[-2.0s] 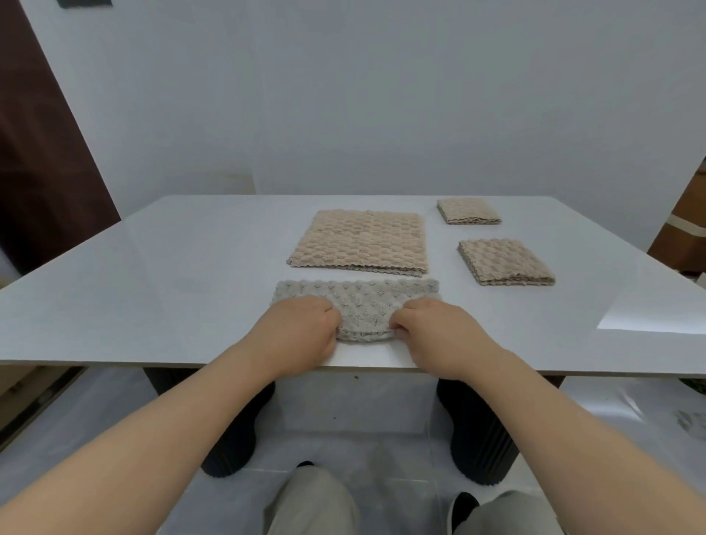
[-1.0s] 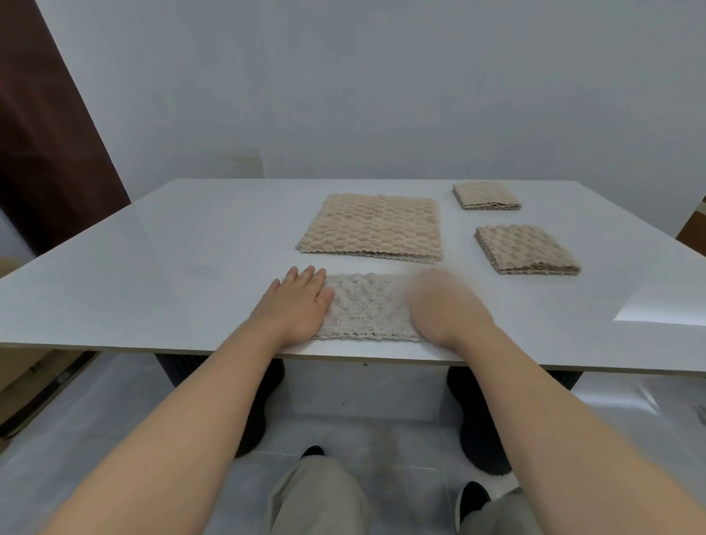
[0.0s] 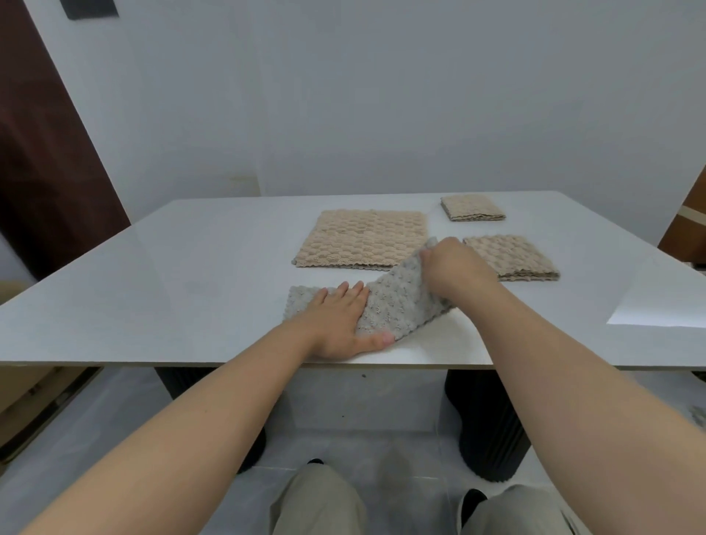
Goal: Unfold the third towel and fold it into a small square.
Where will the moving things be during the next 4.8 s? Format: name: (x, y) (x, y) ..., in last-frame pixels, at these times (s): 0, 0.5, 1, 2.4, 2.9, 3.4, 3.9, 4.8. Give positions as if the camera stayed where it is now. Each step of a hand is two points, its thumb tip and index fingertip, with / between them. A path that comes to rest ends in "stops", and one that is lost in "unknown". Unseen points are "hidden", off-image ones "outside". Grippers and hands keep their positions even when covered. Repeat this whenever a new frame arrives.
gray textured towel: (382, 309) (404, 309) (345, 320) (363, 320) (339, 269) (333, 269) (342, 265) (349, 251)
left hand: (391, 335)/(368, 285) (442, 346)/(403, 287) (326, 275)/(326, 288) (335, 286)/(320, 304) (319, 217)/(322, 213) (318, 232)/(321, 231) (314, 223)/(322, 220) (324, 212)/(315, 235)
right hand: (440, 264)/(440, 264) (390, 230)/(407, 249) (359, 308)/(355, 265) (385, 281)/(395, 282) (360, 243)/(369, 245) (350, 239)/(350, 256) (359, 239)/(368, 245) (369, 225)/(370, 230)

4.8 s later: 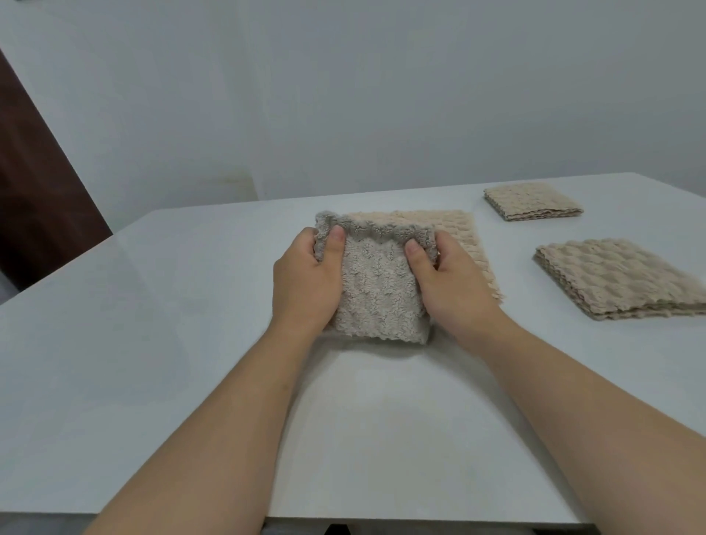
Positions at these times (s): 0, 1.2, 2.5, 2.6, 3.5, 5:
gray textured towel: (377, 281) (403, 273) (401, 308) (401, 308) (401, 291) (682, 228)
left hand: (335, 224)/(323, 259) (384, 255)/(374, 214) (350, 250)/(358, 251) (349, 253)/(354, 249) (358, 258)/(359, 265) (671, 229)/(650, 225)
right hand: (407, 240)/(406, 246) (433, 243)/(442, 206) (422, 241)/(424, 243) (427, 247)/(428, 242) (436, 237)/(442, 242) outside

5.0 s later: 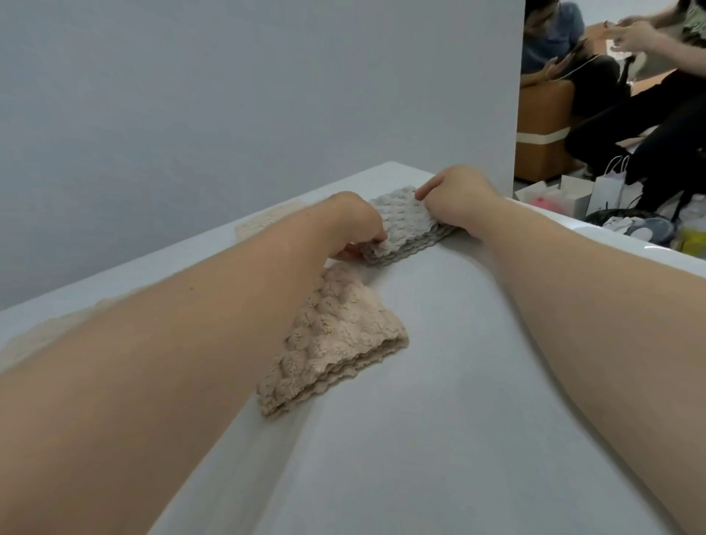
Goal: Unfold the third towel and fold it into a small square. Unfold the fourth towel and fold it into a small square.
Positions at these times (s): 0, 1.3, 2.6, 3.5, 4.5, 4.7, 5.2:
beige textured towel: (55, 329) (79, 365) (53, 381) (52, 403) (46, 484) (55, 477) (86, 447)
left hand: (383, 231)/(371, 230) (33, 417)/(69, 381) outside outside outside outside outside
right hand: (439, 192)/(422, 197) (116, 330)/(114, 335) (40, 410)/(1, 387) (8, 420)/outside (43, 412)/(2, 419) (53, 413)/(23, 417) (78, 404)/(83, 407)

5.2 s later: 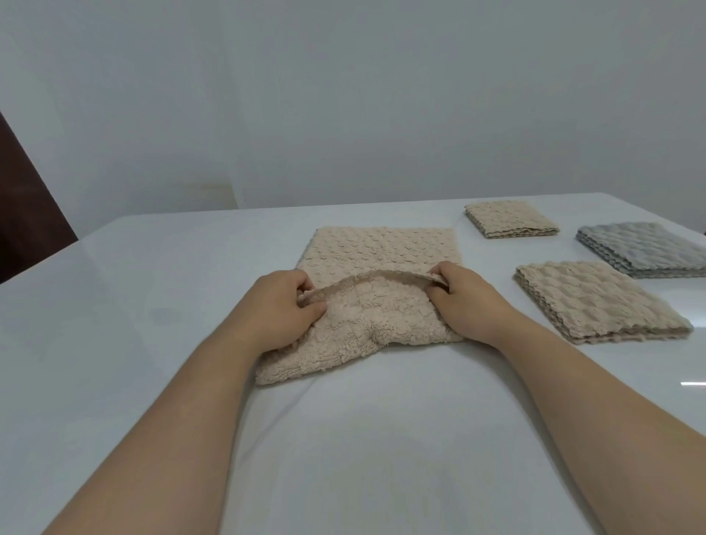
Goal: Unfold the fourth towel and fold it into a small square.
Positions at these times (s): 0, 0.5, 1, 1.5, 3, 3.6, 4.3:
beige textured towel: (370, 315) (371, 311) (375, 307) (374, 304) (373, 301) (360, 368) (366, 384)
left hand: (324, 302)/(313, 298) (319, 287)/(324, 280) (300, 284)/(294, 270) (302, 256)/(284, 234) (294, 257)/(291, 255) (212, 313)/(194, 324) (202, 414)/(210, 384)
right hand: (429, 283)/(428, 287) (436, 288)/(425, 278) (438, 287)/(442, 232) (438, 284)/(447, 240) (448, 243)/(463, 260) (507, 290)/(551, 301) (529, 371)/(519, 363)

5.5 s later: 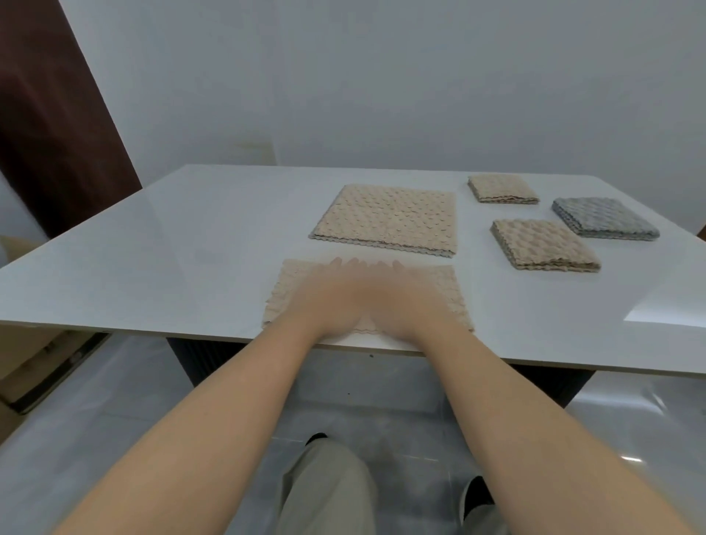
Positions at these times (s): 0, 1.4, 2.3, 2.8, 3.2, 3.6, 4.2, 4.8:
beige textured towel: (367, 296) (367, 299) (378, 299) (381, 297) (381, 295) (399, 299) (418, 298) (385, 302)
left hand: (366, 279)/(362, 258) (358, 279)/(358, 257) (332, 271)/(319, 241) (414, 305)/(373, 255) (418, 310)/(374, 261) (443, 340)/(392, 266) (440, 367)/(432, 278) (446, 244)/(416, 255)
right hand: (373, 282)/(374, 262) (372, 281)/(373, 263) (445, 280)/(454, 271) (442, 279)/(453, 285) (434, 255)/(441, 275) (443, 241)/(436, 247) (413, 232)/(422, 251) (397, 285)/(411, 246)

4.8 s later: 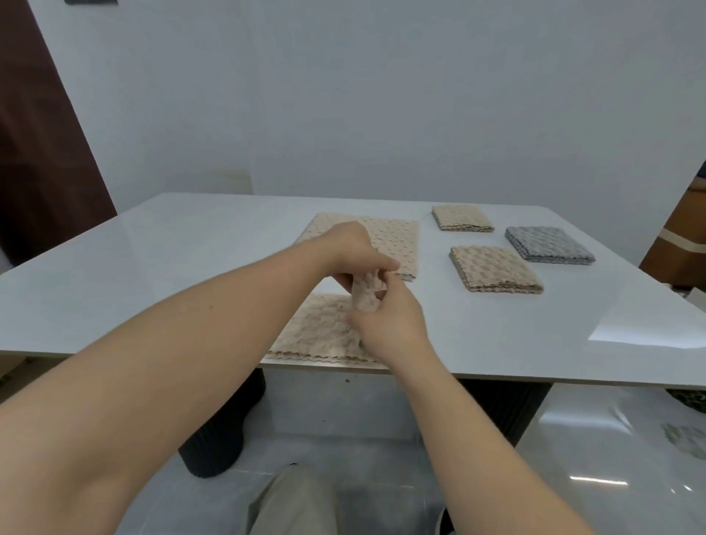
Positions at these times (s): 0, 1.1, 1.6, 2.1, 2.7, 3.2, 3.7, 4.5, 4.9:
beige textured towel: (344, 322) (320, 312) (319, 317) (307, 317) (317, 295) (313, 297) (335, 305) (344, 305) (352, 310)
left hand: (399, 268)/(373, 279) (294, 281)/(291, 282) (295, 289)/(292, 293) (289, 268)/(290, 275) (289, 224)/(290, 215) (305, 220)/(304, 210) (313, 234)/(309, 227) (325, 248)/(318, 249) (336, 264)/(317, 255)
right hand: (354, 306)/(368, 270) (300, 351)/(280, 339) (297, 364)/(277, 351) (318, 301)/(298, 287) (327, 278)/(351, 275) (326, 277)/(339, 300) (363, 265)/(373, 294) (374, 250)/(387, 273) (379, 262)/(393, 274)

